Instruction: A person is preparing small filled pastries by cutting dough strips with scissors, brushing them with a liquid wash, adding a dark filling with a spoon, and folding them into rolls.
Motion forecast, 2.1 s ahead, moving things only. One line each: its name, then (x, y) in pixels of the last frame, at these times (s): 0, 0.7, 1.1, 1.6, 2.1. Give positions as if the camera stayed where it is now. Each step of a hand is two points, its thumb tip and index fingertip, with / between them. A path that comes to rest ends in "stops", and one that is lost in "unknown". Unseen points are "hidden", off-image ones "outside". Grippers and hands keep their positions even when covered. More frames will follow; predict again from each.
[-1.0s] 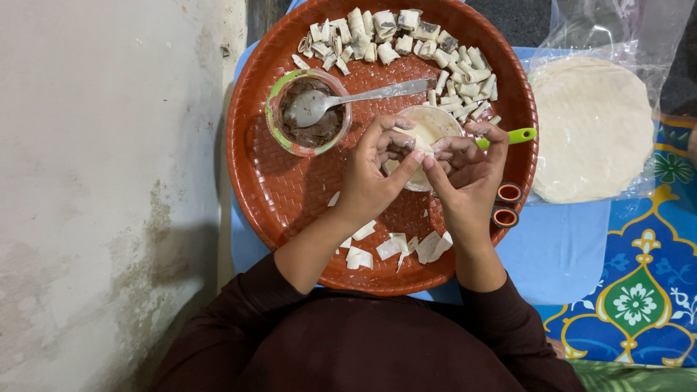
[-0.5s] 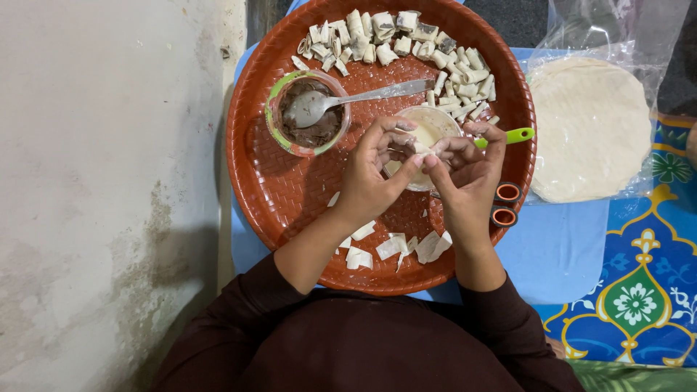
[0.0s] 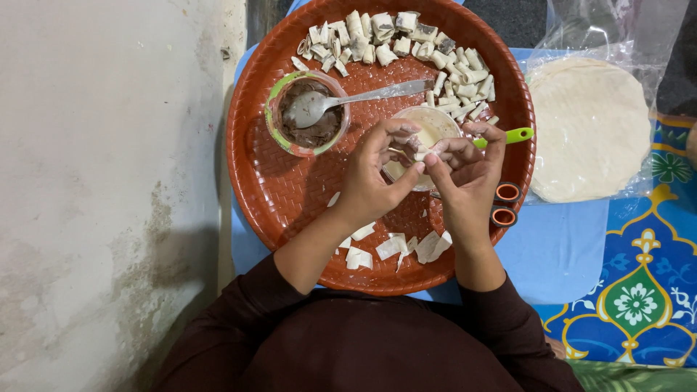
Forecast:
small white dough roll: (424, 155) (420, 153) (421, 153) (425, 151) (410, 140)
left hand: (421, 165)/(415, 132) (420, 157)/(417, 127) (418, 158)/(420, 131) (416, 158)/(419, 133) (409, 145)/(408, 129)
right hand: (430, 153)/(475, 126) (429, 155)/(476, 125) (431, 153)/(476, 123) (445, 151)/(477, 125) (444, 156)/(479, 129)

